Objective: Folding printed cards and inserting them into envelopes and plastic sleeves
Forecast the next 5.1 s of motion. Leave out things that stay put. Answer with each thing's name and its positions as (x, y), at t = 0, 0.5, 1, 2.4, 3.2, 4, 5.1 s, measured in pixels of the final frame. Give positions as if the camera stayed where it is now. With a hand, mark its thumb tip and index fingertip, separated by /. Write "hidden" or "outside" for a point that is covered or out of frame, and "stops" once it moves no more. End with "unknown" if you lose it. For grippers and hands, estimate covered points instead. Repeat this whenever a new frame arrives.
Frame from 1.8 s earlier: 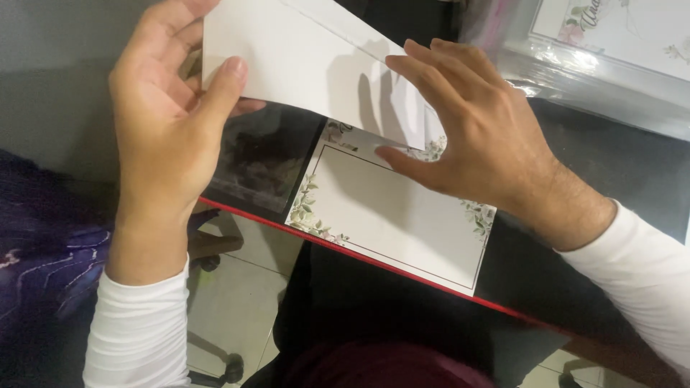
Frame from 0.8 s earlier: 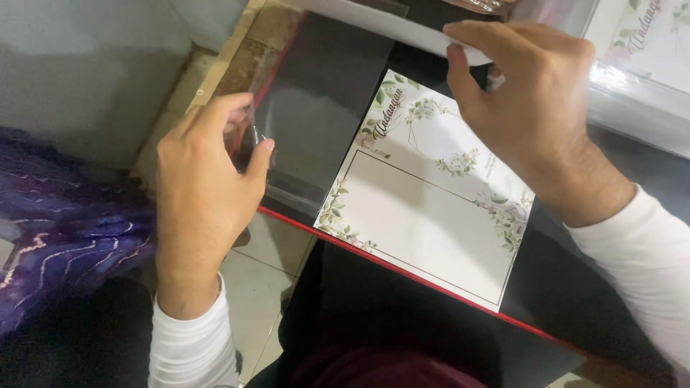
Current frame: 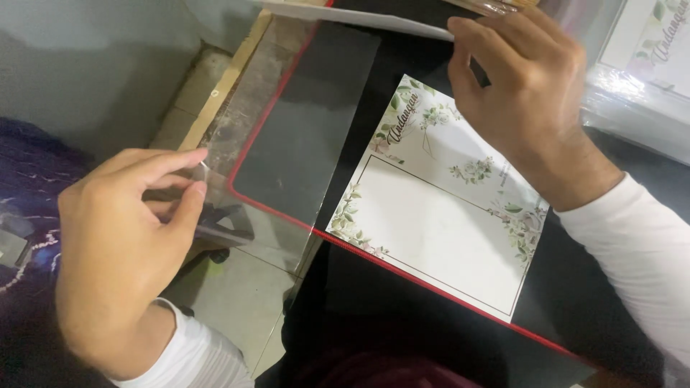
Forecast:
white envelope: (361, 18) (374, 44) (376, 17) (488, 20) (386, 22) (406, 27) (406, 27)
clear plastic sleeve: (286, 140) (277, 163) (288, 138) (303, 120) (308, 123) (308, 130) (383, 129)
left hand: (194, 183)/(206, 152) (228, 177)/(214, 131) (337, 195)/(325, 131) (351, 192)/(320, 120) (329, 216)/(306, 148) (282, 176)/(258, 122) (321, 129)/(337, 92)
right hand: (470, 25)/(453, 28) (463, 64)/(464, 73) (456, 35)/(459, 56) outside/(543, 14) (423, 69)/(398, 40) (420, 71)/(409, 24) (465, 314)/(464, 208)

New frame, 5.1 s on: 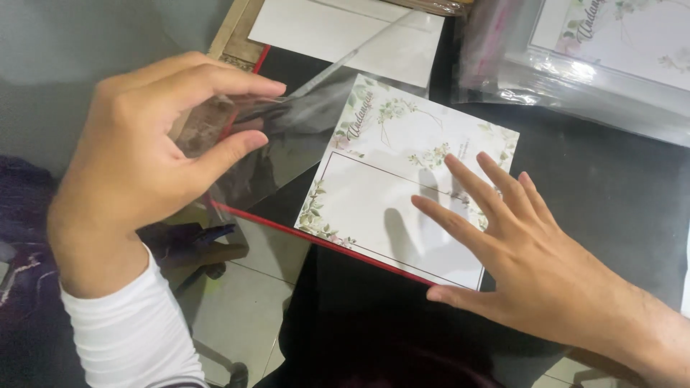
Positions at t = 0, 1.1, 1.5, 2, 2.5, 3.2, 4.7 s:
clear plastic sleeve: (296, 124) (306, 173) (294, 178) (293, 139) stops
floral invitation card: (408, 176) (407, 182) (393, 192) (491, 208) (502, 206) stops
floral invitation card: hidden hidden hidden hidden hidden (630, 48) (640, 59)
clear plastic sleeve: hidden hidden hidden hidden hidden (622, 50) (632, 60)
left hand: (266, 133)/(272, 97) (323, 216)/(303, 128) (310, 208)/(281, 130) (293, 189)/(273, 112) (311, 168)/(291, 87) (524, 104)/(567, 29) (564, 67)/(569, 68)
right hand: (430, 296)/(416, 195) (484, 187)/(518, 142) (484, 153)/(491, 140) (586, 158)/(568, 141) (617, 173)/(590, 147) (596, 164)/(584, 173) outside/(609, 129)

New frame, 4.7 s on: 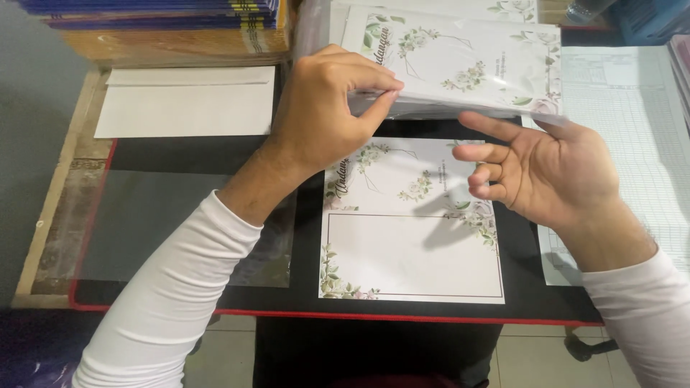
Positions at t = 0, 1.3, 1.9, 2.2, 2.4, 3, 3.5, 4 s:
floral invitation card: (458, 63) (513, 55) (532, 49) (513, 53) (505, 46) (454, 72) (402, 45) (251, 121)
white envelope: hidden (370, 75) (388, 64) (364, 62) (349, 48) (325, 43) (260, 3) (65, 115)
clear plastic sleeve: (453, 65) (497, 61) (516, 53) (498, 56) (490, 50) (437, 68) (419, 54) (511, 71)
right hand: (533, 107)/(463, 121) (548, 90)/(542, 120) (567, 86)/(561, 113) (553, 94)/(548, 122) (549, 107)/(550, 119) (554, 85)/(537, 85) (589, 67)/(582, 69) (611, 58)/(610, 56)

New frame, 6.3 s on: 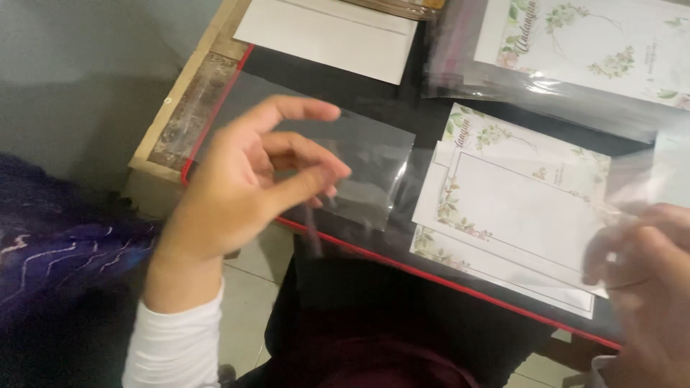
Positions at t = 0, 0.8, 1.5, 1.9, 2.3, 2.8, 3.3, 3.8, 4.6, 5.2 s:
clear plastic sleeve: (302, 145) (302, 145) (302, 145) (302, 145) (305, 152) (306, 150) (310, 129) (310, 117) (306, 108) (306, 108)
floral invitation card: (523, 221) (523, 221) (523, 221) (523, 221) (523, 221) (523, 221) (523, 221) (523, 221) (523, 221) (547, 205)
white envelope: (431, 189) (431, 189) (431, 189) (431, 189) (431, 189) (431, 189) (431, 189) (431, 189) (431, 189) (451, 157)
clear plastic sleeve: (464, 221) (299, 123) (300, 137) (304, 143) (306, 144) (306, 144) (311, 124) (312, 113) (308, 107) (308, 107)
left hand: (338, 180)/(340, 119) (235, 81)/(214, 16) (333, 124)/(336, 92) (338, 114)/(341, 92) (338, 119)/(335, 107) (335, 119)/(335, 107) (343, 83)/(339, 91) (350, 78)/(346, 81) (457, 257)/(481, 215) (473, 247)/(479, 210)
right hand: (652, 230)/(655, 211) (341, 249)/(340, 201) (340, 244)/(338, 215) (340, 243)/(339, 218) (343, 242)/(342, 217) (343, 241)/(341, 218) (352, 244)/(352, 197) (350, 243)/(351, 193) (519, 245)/(535, 201) (540, 270)/(573, 189)

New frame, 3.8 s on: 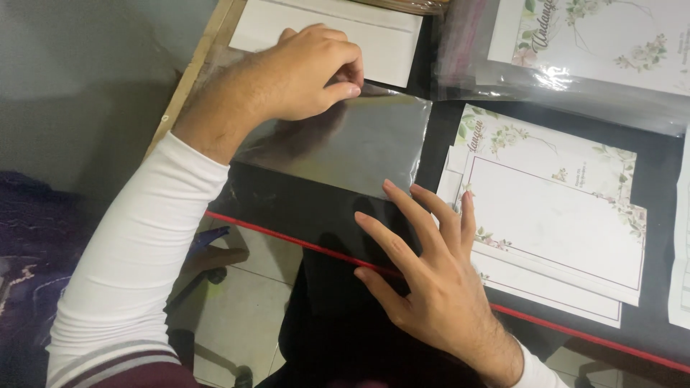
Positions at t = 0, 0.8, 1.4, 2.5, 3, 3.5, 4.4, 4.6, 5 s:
floral invitation card: (554, 220) (554, 220) (578, 224) (596, 255) (670, 236) outside outside outside (684, 219)
white envelope: (452, 175) (452, 175) (468, 170) (436, 211) (466, 217) (520, 159) (511, 224) (490, 212) (457, 195)
left hand: (353, 86)/(349, 90) (479, 284)/(505, 242) (495, 270)/(501, 231) (464, 220)/(468, 204) (403, 191)/(409, 186) (417, 211)/(406, 181) (476, 248)/(478, 197) (456, 238)/(454, 186) (427, 224)/(414, 163)
right hand: (362, 268)/(361, 218) (545, 266)/(562, 218) (568, 287)/(601, 198) (661, 245)/(665, 207) outside outside (623, 261)/(678, 186) (613, 259)/(660, 184) (610, 256)/(658, 173)

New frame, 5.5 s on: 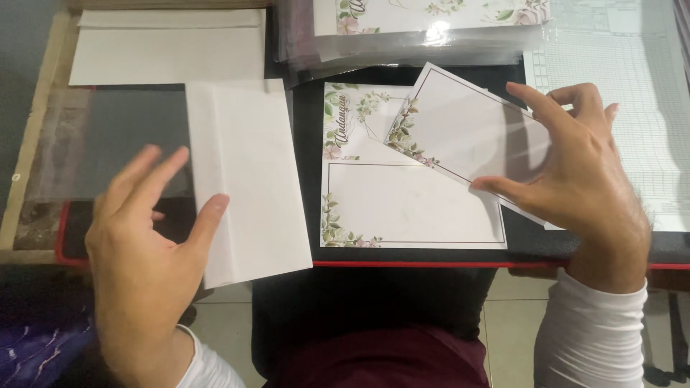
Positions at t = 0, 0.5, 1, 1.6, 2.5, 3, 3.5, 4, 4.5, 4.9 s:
floral invitation card: (478, 138) (436, 206) (430, 193) (435, 202) (397, 164) (393, 195) (399, 170) (406, 146) (409, 132) (398, 125)
left hand: (220, 199)/(182, 153) (368, 238)/(369, 210) (387, 262)/(391, 257) (434, 309)/(434, 306) (404, 249)/(424, 235) (391, 302)/(392, 243) (362, 204)/(384, 173) (384, 183)/(414, 142) (385, 184)/(416, 136) (387, 172)/(414, 133)
right hand: (478, 188)/(512, 90) (492, 178)/(495, 166) (409, 231)/(464, 150) (513, 187)/(527, 122) (468, 273)/(471, 228) (421, 301)/(422, 245) (417, 257)/(413, 224) (417, 246)/(414, 217) (421, 235)/(419, 208) (420, 230)/(416, 205)

